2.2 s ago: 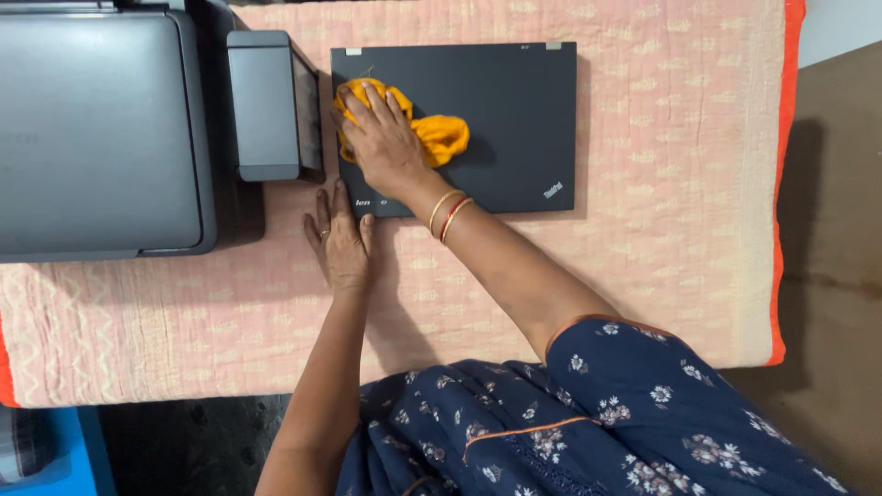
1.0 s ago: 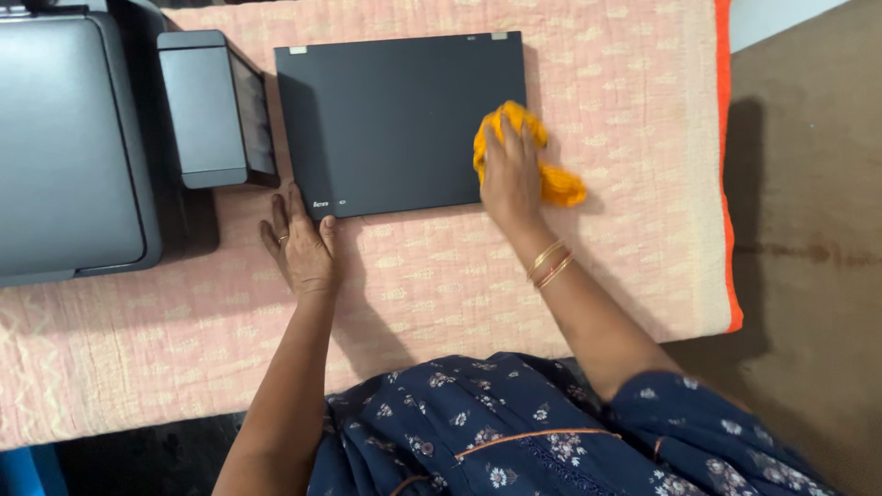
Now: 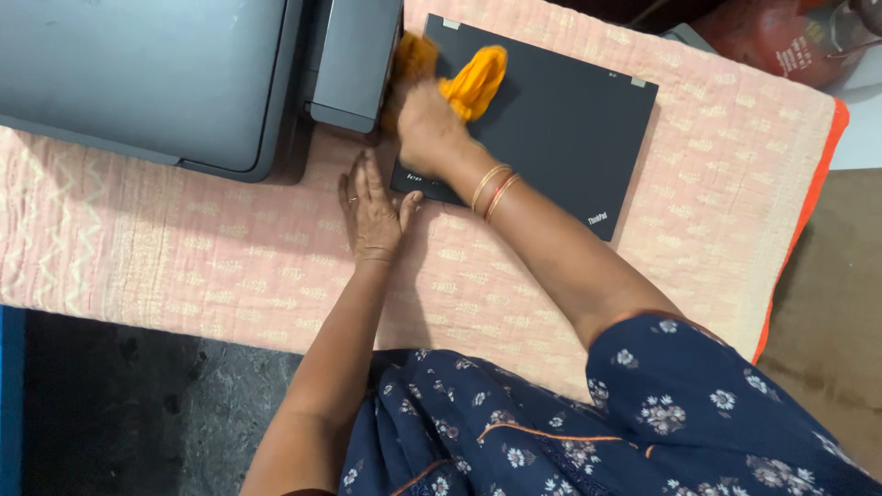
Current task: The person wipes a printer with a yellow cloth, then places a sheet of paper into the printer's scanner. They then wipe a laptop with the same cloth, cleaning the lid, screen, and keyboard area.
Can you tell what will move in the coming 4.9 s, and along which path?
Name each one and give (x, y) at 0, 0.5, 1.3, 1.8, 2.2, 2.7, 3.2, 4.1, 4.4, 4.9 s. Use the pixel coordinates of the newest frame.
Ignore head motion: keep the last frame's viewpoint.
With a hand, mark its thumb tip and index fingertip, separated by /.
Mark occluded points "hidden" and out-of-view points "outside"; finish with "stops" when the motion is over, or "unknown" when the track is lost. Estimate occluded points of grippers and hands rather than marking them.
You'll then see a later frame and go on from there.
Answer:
yellow cloth: (448, 77) (469, 50) (486, 14) (670, 89) (648, 153) (618, 237) (445, 208) (469, 126) (651, 96) (484, 34)
left hand: (413, 193)/(369, 150) (427, 198)/(360, 153) (433, 194)/(421, 153) (437, 191)/(425, 153) (433, 198)/(418, 159) (414, 197)/(387, 159) (384, 194)/(385, 161) (425, 185)/(408, 151) stops
right hand: (409, 138)/(414, 115) (417, 110)/(417, 93) (428, 9)/outside (638, 71)/(654, 60) (624, 144)/(644, 139) (596, 230)/(627, 226) (415, 230)/(420, 210) (444, 164)/(454, 128) (607, 97)/(641, 78) (469, 77)/(473, 40)

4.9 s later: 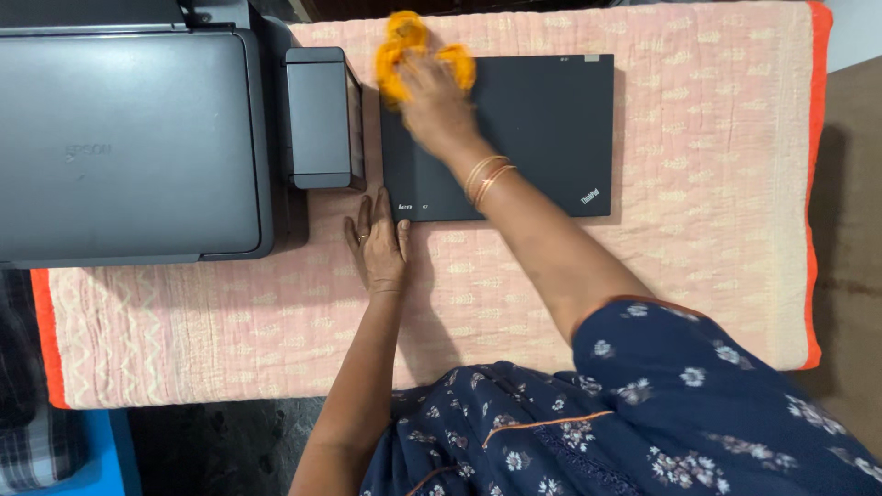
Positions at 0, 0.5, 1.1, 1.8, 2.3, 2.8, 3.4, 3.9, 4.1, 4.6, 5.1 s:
yellow cloth: (418, 62) (519, 112) (411, 90) (369, 102) (394, 163) (378, 75) (387, 175) (437, 143) (435, 136) (598, 177) (586, 193)
black ThinkPad laptop: (496, 139) (496, 139) (496, 139) (496, 139) (496, 139) (496, 139) (496, 139) (496, 118) (496, 111) (502, 111) (488, 127)
left hand: (406, 219)/(383, 191) (403, 219)/(379, 191) (414, 224)/(365, 201) (427, 228)/(371, 198) (429, 232)/(375, 200) (430, 230)/(377, 199) (415, 219)/(377, 197) (425, 222)/(390, 188) (425, 221)/(387, 188) (430, 211)/(398, 176) (416, 166)/(369, 130)
right hand: (416, 104)/(409, 71) (481, 145)/(499, 114) (396, 138)/(382, 107) (379, 77)/(364, 72) (391, 141)/(391, 137) (319, 88)/(321, 81) (381, 204)/(370, 192) (394, 169)/(385, 132) (396, 158)/(398, 120) (564, 173)/(602, 144) (555, 188)/(599, 161)

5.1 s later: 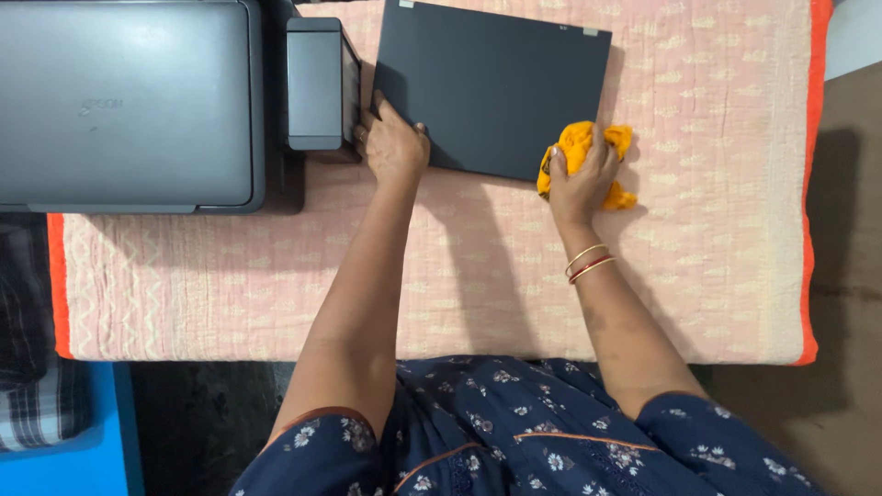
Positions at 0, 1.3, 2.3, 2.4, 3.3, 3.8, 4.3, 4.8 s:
yellow cloth: (584, 158) (449, 111) (425, 16) (455, 20) (614, 188) (584, 106) (554, 55) (393, 103)
black ThinkPad laptop: (489, 94) (496, 111) stops
left hand: (418, 129)/(373, 92) (424, 184)/(383, 153) (431, 179)/(395, 156) (431, 180)/(397, 157) (430, 182)/(392, 158) (432, 190)/(391, 164) (430, 186)/(392, 164) (430, 194)/(382, 165)
right hand: (554, 153)/(597, 125) (408, 147)/(411, 106) (376, 24)/(386, 6) (407, 29)/(419, 6) (581, 180)/(616, 160) (575, 100)/(599, 77) (527, 60)/(562, 29) (401, 158)/(394, 112)

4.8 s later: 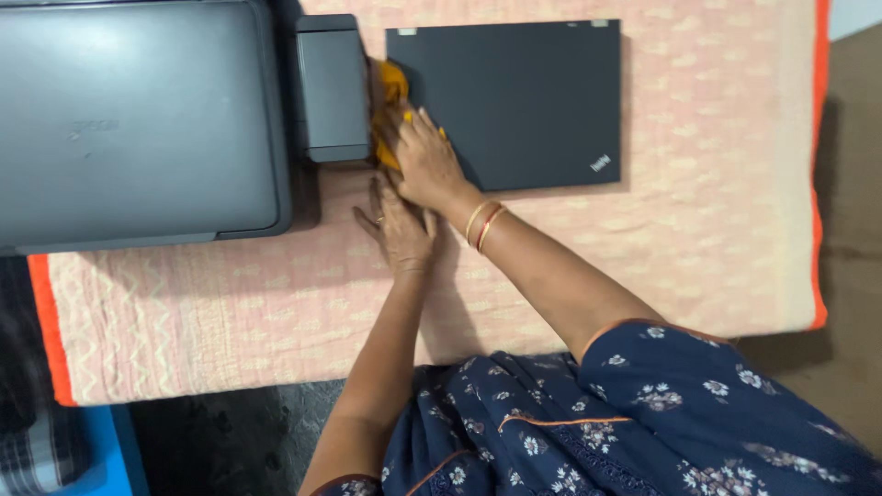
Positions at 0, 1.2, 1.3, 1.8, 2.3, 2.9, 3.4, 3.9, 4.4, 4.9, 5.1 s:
yellow cloth: (393, 110) (705, 295) stops
left hand: (430, 203)/(380, 174) (398, 224)/(376, 205) (401, 223)/(377, 206) (407, 237)/(376, 218) (412, 235)/(379, 214) (414, 234)/(380, 214) (423, 233)/(384, 211) stops
right hand: (400, 167)/(393, 120) (601, 207)/(611, 191) (598, 223)/(611, 198) (586, 228)/(624, 203) (581, 227)/(622, 200) (583, 223)/(624, 197) (590, 228)/(625, 194) (596, 225)/(617, 192) (576, 219)/(627, 201) (584, 219)/(627, 201) (584, 222)/(628, 204)

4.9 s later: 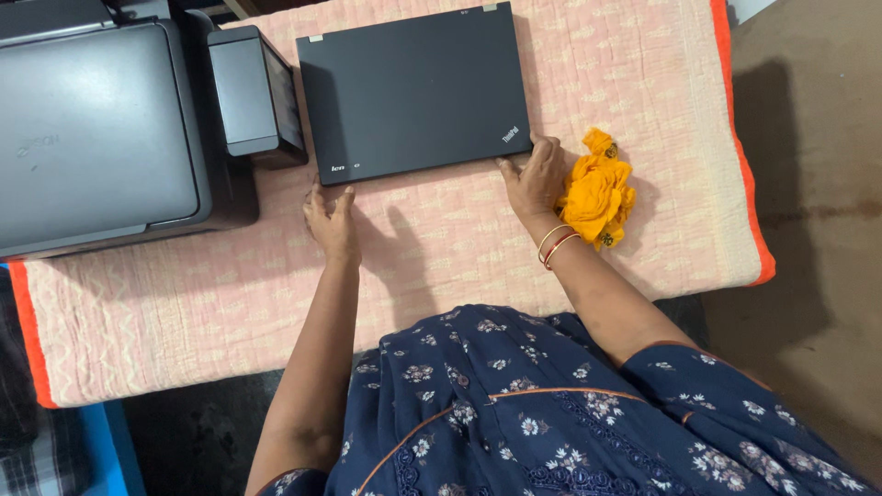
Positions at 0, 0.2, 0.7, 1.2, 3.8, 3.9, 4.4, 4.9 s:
yellow cloth: (598, 192) (598, 192) (598, 192) (598, 192) (598, 192) (598, 192) (568, 194) outside
black ThinkPad laptop: (416, 94) (416, 94) (420, 94) (424, 98) (426, 54) (413, 28) stops
left hand: (351, 191)/(319, 177) (349, 192)/(323, 176) (347, 188)/(320, 175) (288, 137)/(286, 125) (463, 178)/(441, 126) (460, 178)/(438, 126) (448, 187)/(425, 134) outside
right hand: (501, 162)/(532, 136) (500, 163)/(531, 137) (522, 155)/(536, 132) (539, 98)/(557, 68) unknown

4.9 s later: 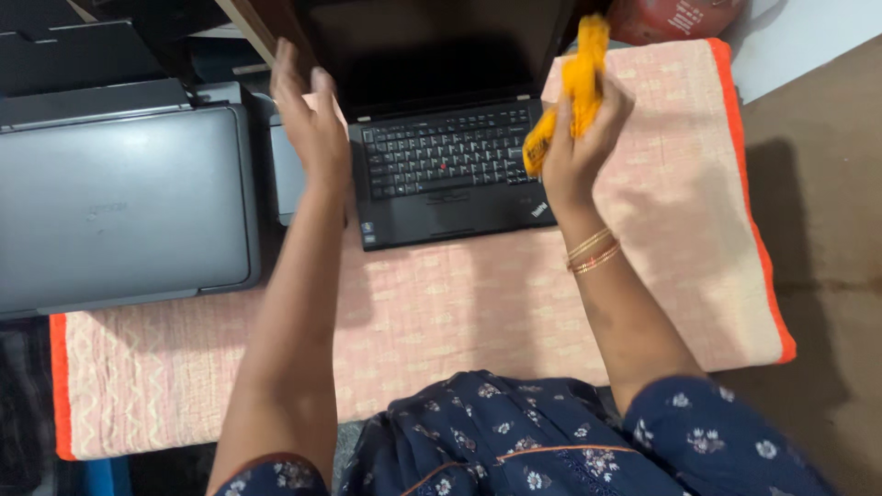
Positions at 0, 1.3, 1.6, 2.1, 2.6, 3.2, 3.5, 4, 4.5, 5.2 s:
yellow cloth: (575, 91) (365, 50) (355, 15) (492, 81) (415, 7) (522, 5) (502, 7) (386, 15) (526, 43) (416, 108)
left hand: (326, 77)/(296, 47) outside outside outside (322, 7)/(335, 11) (325, 12)/(342, 19) (323, 9)/(348, 12) (325, 16)/(351, 16) (316, 7)/(341, 10) (309, 17)/(339, 25)
right hand: (568, 100)/(598, 77) (363, 94)/(341, 64) (353, 74)/(338, 48) (489, 101)/(489, 90) (403, 63)/(415, 19) (516, 40)/outside (495, 42)/outside (374, 66)/(365, 20) (509, 76)/(550, 38) (422, 138)/(413, 132)

